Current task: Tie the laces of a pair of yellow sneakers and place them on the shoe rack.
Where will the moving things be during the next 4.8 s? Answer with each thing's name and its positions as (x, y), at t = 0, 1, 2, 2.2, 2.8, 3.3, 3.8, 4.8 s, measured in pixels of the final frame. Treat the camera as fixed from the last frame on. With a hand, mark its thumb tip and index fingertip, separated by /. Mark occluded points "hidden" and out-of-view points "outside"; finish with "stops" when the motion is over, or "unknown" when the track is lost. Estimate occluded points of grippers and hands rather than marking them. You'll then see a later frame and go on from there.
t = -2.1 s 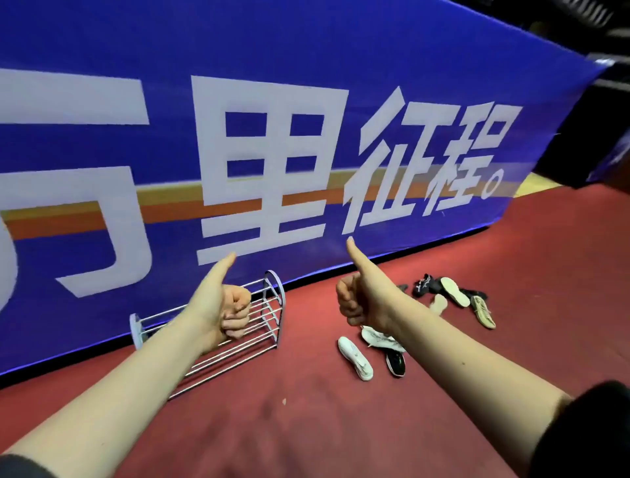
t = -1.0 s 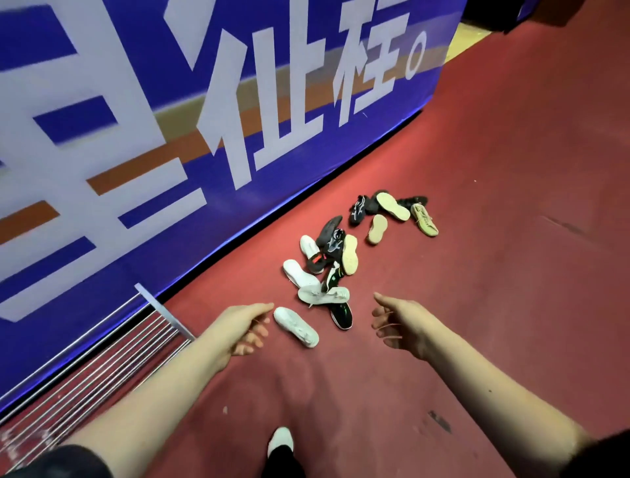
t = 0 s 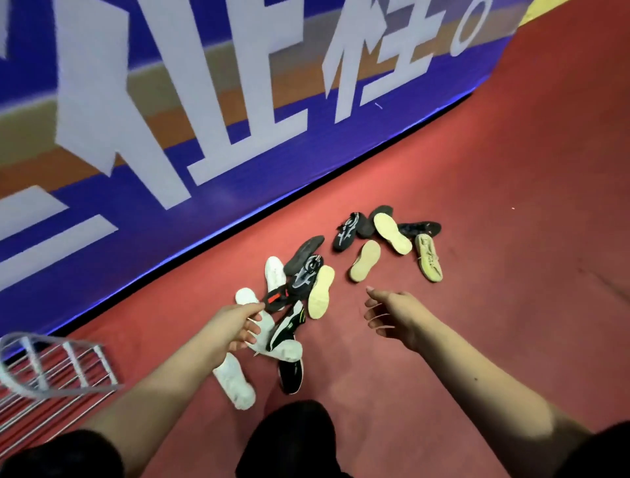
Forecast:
left hand: (264, 304)/(262, 318) (426, 205)/(426, 209) (385, 229)/(384, 233) (384, 229)/(383, 232) (367, 233)/(365, 237) (379, 238)/(372, 242) (367, 264)/(357, 260) (356, 260)/(351, 259)
right hand: (364, 288)/(368, 305) (487, 204)/(488, 210) (408, 237)/(408, 238) (407, 242)/(406, 242) (398, 247)/(399, 245) (412, 235)/(417, 236) (388, 246)/(389, 247) (399, 243)/(397, 243)

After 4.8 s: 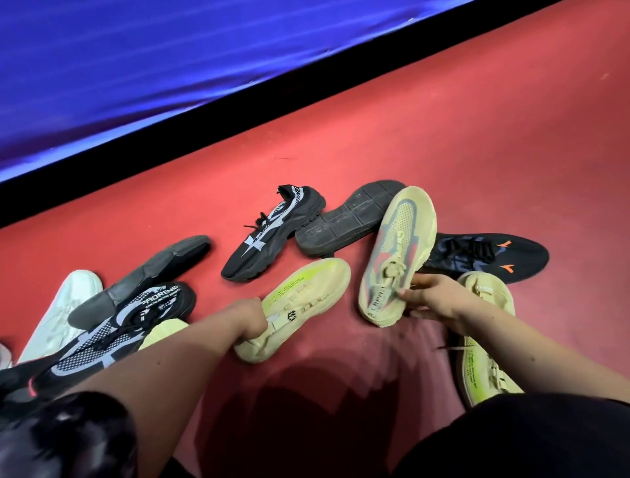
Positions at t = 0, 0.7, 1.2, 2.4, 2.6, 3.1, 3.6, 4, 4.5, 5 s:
yellow sneaker with gray and pink pattern: (398, 256) (415, 214) stops
yellow sneaker with black badge: (293, 309) (342, 316) (338, 328) stops
yellow sneaker with loose laces: (489, 350) (495, 346) (430, 304) (342, 231) (351, 227) (372, 245) (372, 263) (369, 275) (354, 254) (364, 268)
left hand: (260, 320)/(258, 310) (315, 317)/(317, 333) (401, 274)/(393, 287) (337, 253)/(333, 240) (339, 244)/(336, 230) (346, 250)/(347, 241) (350, 239)/(343, 249) (368, 264)/(355, 241) (364, 250)/(345, 236) (342, 241)/(340, 249)
right hand: (394, 292)/(392, 289) (503, 300)/(507, 311) (461, 252)/(472, 251) (376, 275)/(379, 275) (380, 249)/(392, 219) (383, 254)/(408, 247) (392, 237)/(407, 255) (385, 247)/(400, 266) (381, 255)/(381, 262) (383, 250)/(380, 253)

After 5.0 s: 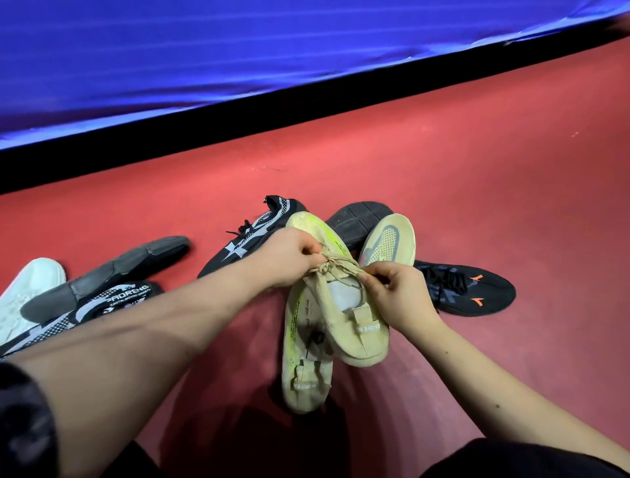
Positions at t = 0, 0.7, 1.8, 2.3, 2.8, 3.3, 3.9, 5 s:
yellow sneaker with loose laces: (340, 289) (343, 281) (346, 272) (355, 273) (367, 291) (381, 309) hidden hidden
left hand: (322, 259)/(319, 267) (328, 255)/(328, 260) (331, 251)/(333, 252) (341, 256)/(343, 259) (287, 327)/(282, 336) (274, 336)/(271, 349) unknown
right hand: (360, 272)/(358, 275) (354, 279)/(353, 279) (358, 280)/(349, 265) (375, 295)/(371, 255) (377, 318)/(394, 319) (403, 319)/(426, 348) unknown

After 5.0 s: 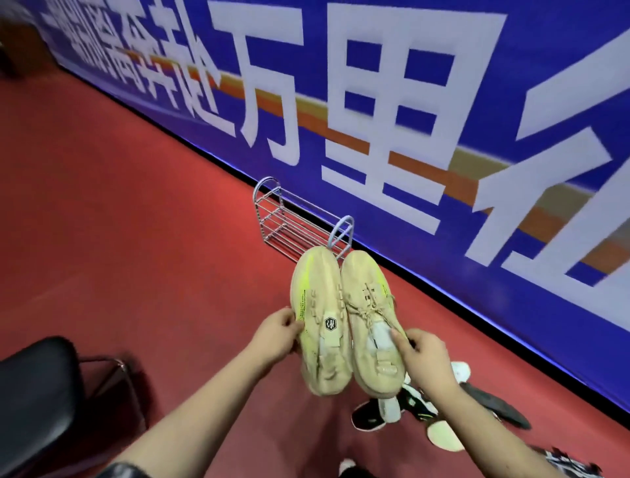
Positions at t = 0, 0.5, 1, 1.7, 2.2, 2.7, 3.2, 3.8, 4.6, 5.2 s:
yellow sneaker with black badge: (321, 320) (227, 209) (218, 178) (239, 180) (238, 230) (265, 244) (265, 244) (271, 230) stops
yellow sneaker with loose laces: (373, 323) (267, 216) (244, 186) (251, 184) (248, 237) (274, 251) (277, 253) (283, 236) stops
left hand: (298, 325)/(295, 331) (214, 213)/(209, 216) (210, 182)/(206, 181) (234, 183)/(231, 184) (237, 233)/(232, 230) (262, 244)/(260, 245) (259, 252)/(257, 253) (263, 234)/(263, 239) stops
right hand: (393, 330)/(409, 355) (278, 218)/(289, 224) (250, 186)/(252, 192) (253, 189)/(252, 192) (250, 242)/(248, 247) (274, 255)/(272, 259) (274, 261)/(271, 263) (279, 242)/(279, 246) stops

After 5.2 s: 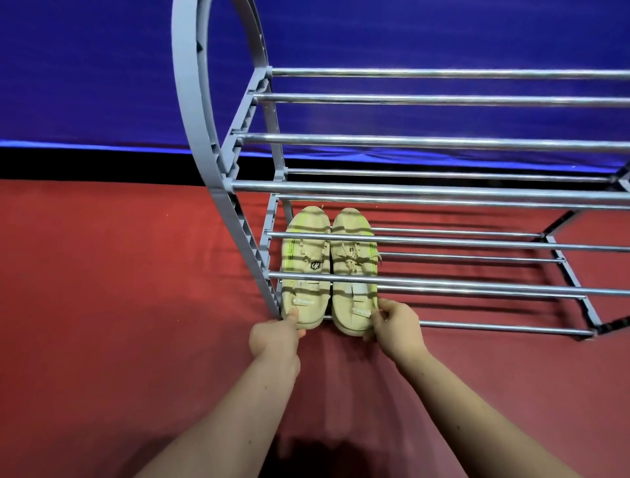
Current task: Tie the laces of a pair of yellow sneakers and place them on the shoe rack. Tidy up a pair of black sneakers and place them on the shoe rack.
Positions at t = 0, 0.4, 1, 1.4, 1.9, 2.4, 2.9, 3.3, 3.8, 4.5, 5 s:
left hand: (299, 310)/(290, 318) (310, 312)/(306, 340) unknown
right hand: (374, 311)/(362, 316) (373, 313)/(375, 304) outside unknown

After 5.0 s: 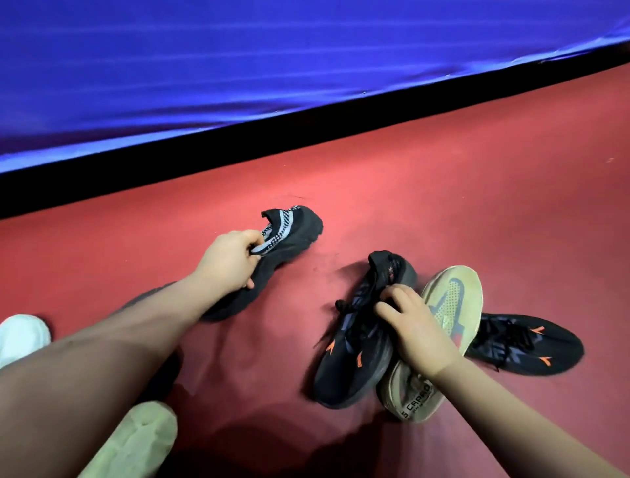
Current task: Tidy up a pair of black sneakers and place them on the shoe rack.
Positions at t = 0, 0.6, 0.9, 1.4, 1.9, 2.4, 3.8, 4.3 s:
yellow sneaker with gray and pink pattern: (443, 333) (443, 333) (443, 333) (426, 338) (393, 215) (398, 208) stops
black sneaker with white pattern: (264, 258) (275, 269) (265, 271) stops
black sneaker with orange marks: (361, 330) (329, 319) (325, 325) (328, 325) (330, 314) (328, 306) (306, 359) (306, 358)
black sneaker with orange marks: (520, 344) (520, 344) (520, 344) (520, 344) (520, 344) (497, 341) (402, 336) (398, 329)
left hand: (252, 254)/(262, 256) (271, 260)/(275, 255) (289, 286)/(288, 291) (302, 304)/(299, 310) (293, 317)/(287, 320) (349, 336)/(339, 309) (286, 336)/(290, 321) (287, 342)/(274, 342)
right hand: (387, 321)/(383, 311) (342, 351)/(342, 328) (409, 306)/(419, 306) (457, 302)/(466, 327) (447, 248)/(438, 258) (424, 336)/(448, 322) (400, 407)/(402, 417) (401, 366)/(425, 382)

